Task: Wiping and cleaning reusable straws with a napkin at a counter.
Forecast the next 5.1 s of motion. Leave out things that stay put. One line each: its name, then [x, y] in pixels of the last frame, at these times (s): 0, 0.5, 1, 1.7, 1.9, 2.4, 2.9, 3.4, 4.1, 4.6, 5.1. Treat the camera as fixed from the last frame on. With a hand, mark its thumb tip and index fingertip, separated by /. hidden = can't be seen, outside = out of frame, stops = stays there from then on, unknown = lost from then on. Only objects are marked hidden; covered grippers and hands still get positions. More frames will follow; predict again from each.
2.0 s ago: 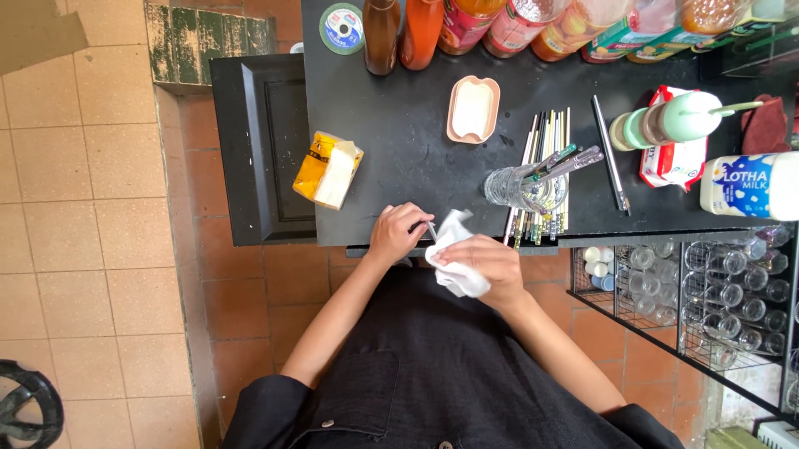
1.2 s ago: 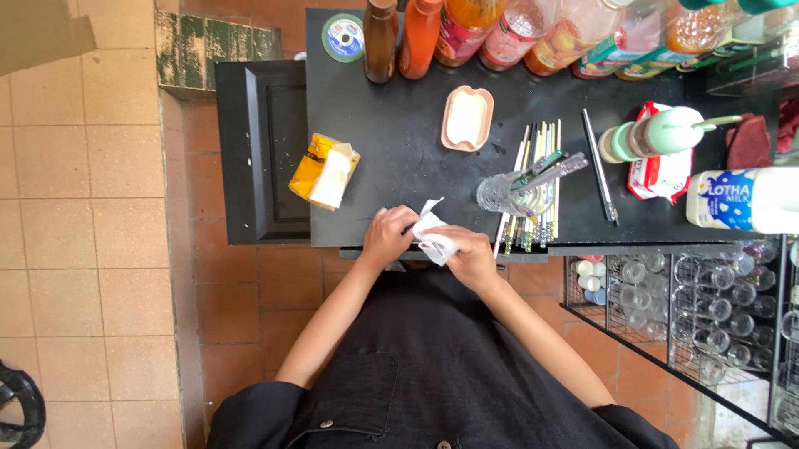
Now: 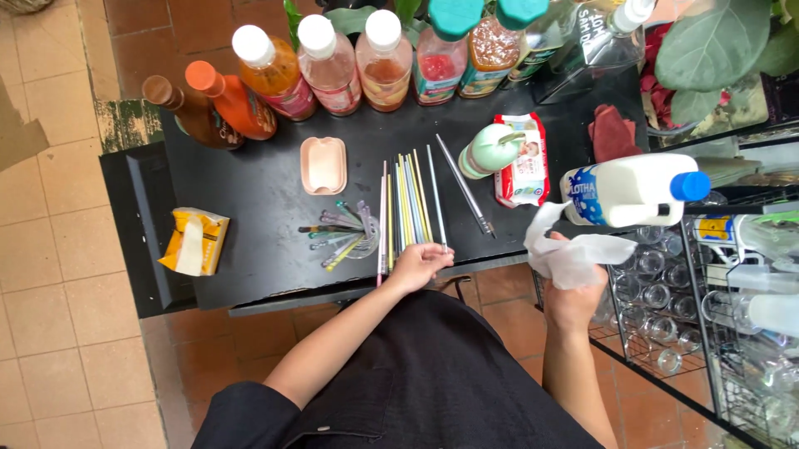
white napkin: [572, 253] [526, 239] [468, 238] [351, 297] [283, 288] [264, 276] [253, 285] [261, 278] [255, 282] [268, 272] [268, 283]
grey-blue straw: [436, 197] [461, 189] stops
yellow straw: hidden hidden [342, 265] [151, 308] [169, 267] [263, 305] hidden hidden hidden [290, 293] hidden
left hand: [450, 258]/[452, 254] [448, 272]/[449, 248] [348, 264]/[338, 256] [78, 435]/[124, 405] [180, 383]/[182, 379] [265, 309]/[264, 294] [279, 279]/[278, 274] [287, 277]/[285, 271] [284, 276]/[284, 269] [285, 281]/[283, 273] [303, 273]/[296, 265]
right hand: [568, 250]/[561, 236] [520, 241]/[512, 236] [462, 246]/[455, 242] [353, 290]/[346, 273] [292, 296]/[290, 272] [270, 300]/[264, 299] [246, 305]/[246, 303] [265, 297]/[260, 295] [261, 302]/[251, 296] [270, 298]/[263, 288] [277, 308]/[268, 306]

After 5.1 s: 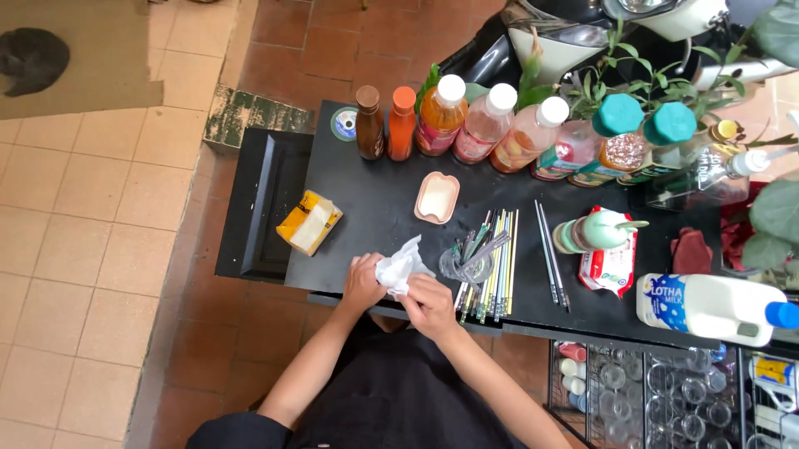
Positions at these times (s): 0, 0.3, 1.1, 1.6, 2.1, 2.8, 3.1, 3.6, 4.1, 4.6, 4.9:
white napkin: [401, 267] [402, 261] [407, 269] [400, 262] [393, 256] [404, 252] [401, 251] [391, 263] [395, 261] [396, 282] [394, 264]
yellow straw: hidden hidden hidden [415, 289] [385, 277] hidden hidden hidden [392, 287] stops
right hand: [398, 293]/[395, 288] [399, 281]/[395, 271] [404, 292]/[401, 284] [397, 287]/[395, 280] [389, 276]/[384, 267] [390, 276]/[394, 269] [394, 271]/[396, 271] [391, 281]/[391, 276] [391, 280]/[384, 270] [384, 304]/[385, 298] [390, 284]/[384, 278]

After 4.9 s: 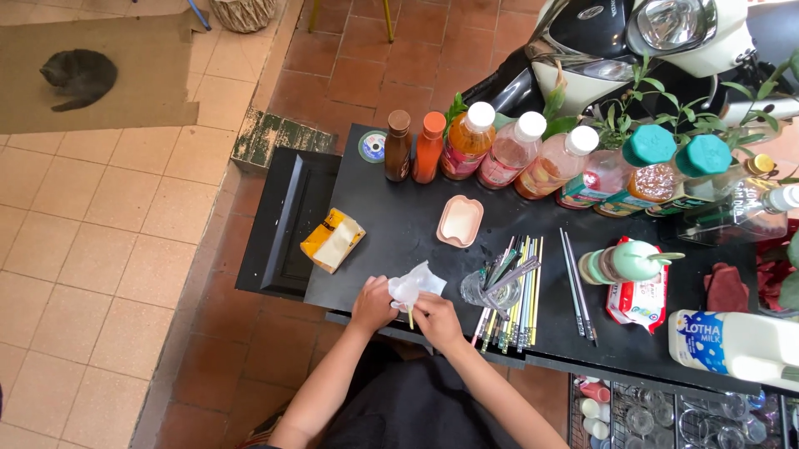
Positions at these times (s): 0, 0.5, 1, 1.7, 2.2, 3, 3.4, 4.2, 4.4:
white napkin: [415, 287] [418, 308] [409, 285] [413, 283] [426, 297] [416, 282] [409, 276] [407, 271] [412, 270]
yellow straw: [411, 316] [411, 311] [410, 307] [418, 318] hidden hidden [403, 298] [399, 292] hidden
right hand: [409, 307]/[404, 301] [405, 323]/[405, 315] [412, 305]/[405, 295] [413, 304]/[408, 294] [418, 310]/[417, 304] [406, 297]/[406, 293] [405, 291]/[404, 285] [402, 288]/[404, 282] [402, 291]/[410, 291]

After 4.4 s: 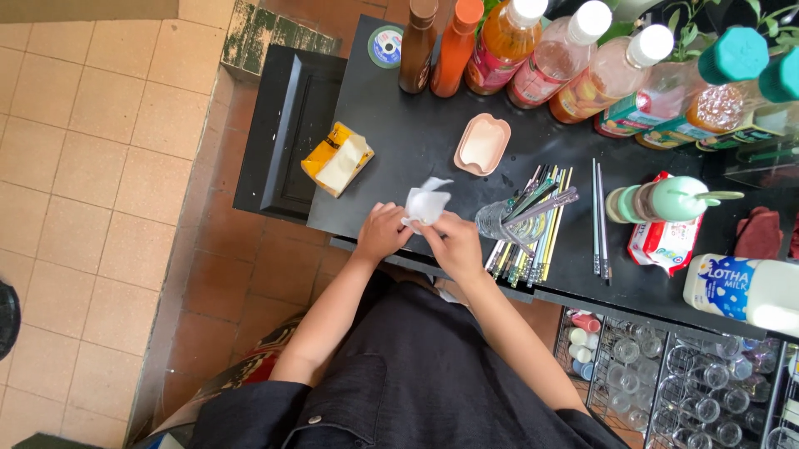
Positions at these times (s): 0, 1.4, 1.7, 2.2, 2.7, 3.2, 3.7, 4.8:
white napkin: [426, 203] [419, 211] [424, 215] [430, 210] [442, 236] [434, 231] [447, 238] [415, 228]
yellow straw: hidden [413, 245] [419, 236] [453, 239] [444, 249] [434, 260] [416, 222] [413, 267]
right hand: [415, 226]/[423, 226] [413, 232]/[413, 227] [415, 237]/[417, 232] [423, 230]/[423, 224] [423, 255]/[431, 241] [430, 254]/[426, 245] [424, 254]/[435, 235] [415, 242]/[413, 234]

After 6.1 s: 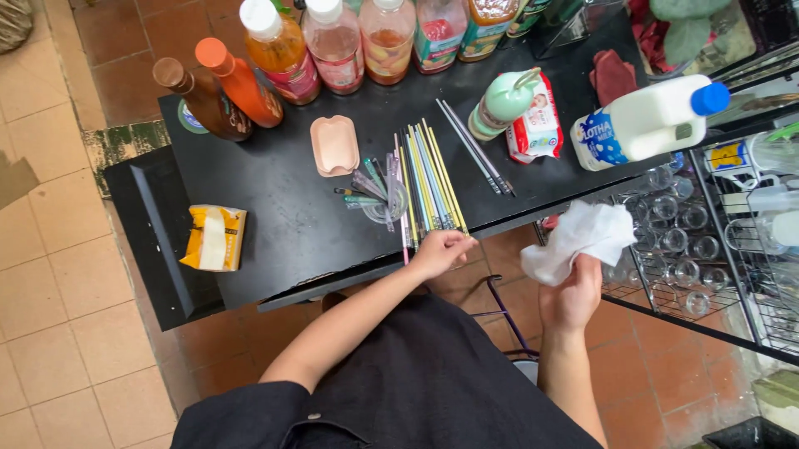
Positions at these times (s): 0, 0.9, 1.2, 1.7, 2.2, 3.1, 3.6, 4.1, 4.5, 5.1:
white napkin: [581, 239] [497, 219] [478, 215] [464, 225] [355, 244] [269, 301] [263, 266] [230, 278] [231, 294] [278, 277]
yellow straw: [447, 178] [459, 158] stops
light blue straw: hidden hidden hidden [310, 250] [371, 259] hidden hidden hidden hidden [266, 271]
left hand: [471, 241]/[476, 245] [404, 261]/[404, 252] [365, 231]/[343, 217] [252, 255]/[254, 250] [283, 303]/[292, 302] [291, 280]/[288, 275] [277, 279]/[280, 267] [277, 284]/[275, 276] [269, 271]/[277, 267] [287, 270]/[287, 262]
right hand: [587, 250]/[586, 221] [510, 230]/[498, 222] [489, 228]/[477, 226] [471, 244]/[461, 234] [361, 281]/[350, 276] [264, 315]/[254, 308] [265, 286]/[266, 275] [229, 304]/[221, 295] [228, 302]/[226, 282] [272, 290]/[265, 271]

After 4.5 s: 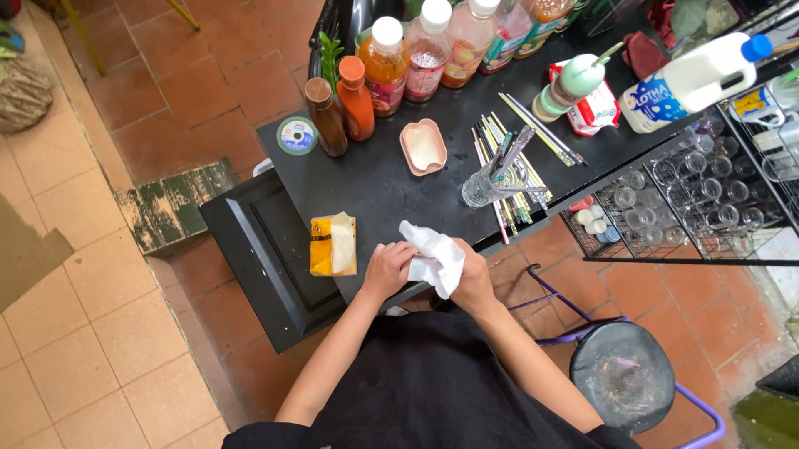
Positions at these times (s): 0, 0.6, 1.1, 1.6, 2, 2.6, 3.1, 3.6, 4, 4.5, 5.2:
white napkin: [433, 257] [458, 240] [477, 235] [459, 235] [437, 266] [422, 282] [419, 273] [405, 262] [407, 252] [422, 266] [426, 255]
light blue straw: hidden [423, 249] [421, 249] [418, 249] [411, 279] hidden hidden hidden hidden hidden hidden
left hand: [409, 257]/[417, 252] [425, 253]/[424, 246] [430, 251]/[428, 244] [420, 254]/[416, 249] [408, 268]/[414, 258] [397, 278]/[404, 269] [404, 276]/[402, 271] [397, 269]/[397, 263] [396, 265]/[396, 260] [401, 268]/[402, 261] [403, 261]/[403, 259]
right hand: [428, 267]/[430, 245] [452, 255]/[448, 236] [481, 256]/[468, 248] [455, 246]/[446, 242] [426, 276]/[428, 261] [412, 296]/[418, 280] [419, 278]/[419, 266] [415, 273]/[405, 262] [407, 269]/[408, 257] [420, 270]/[421, 257] [425, 262]/[426, 250]

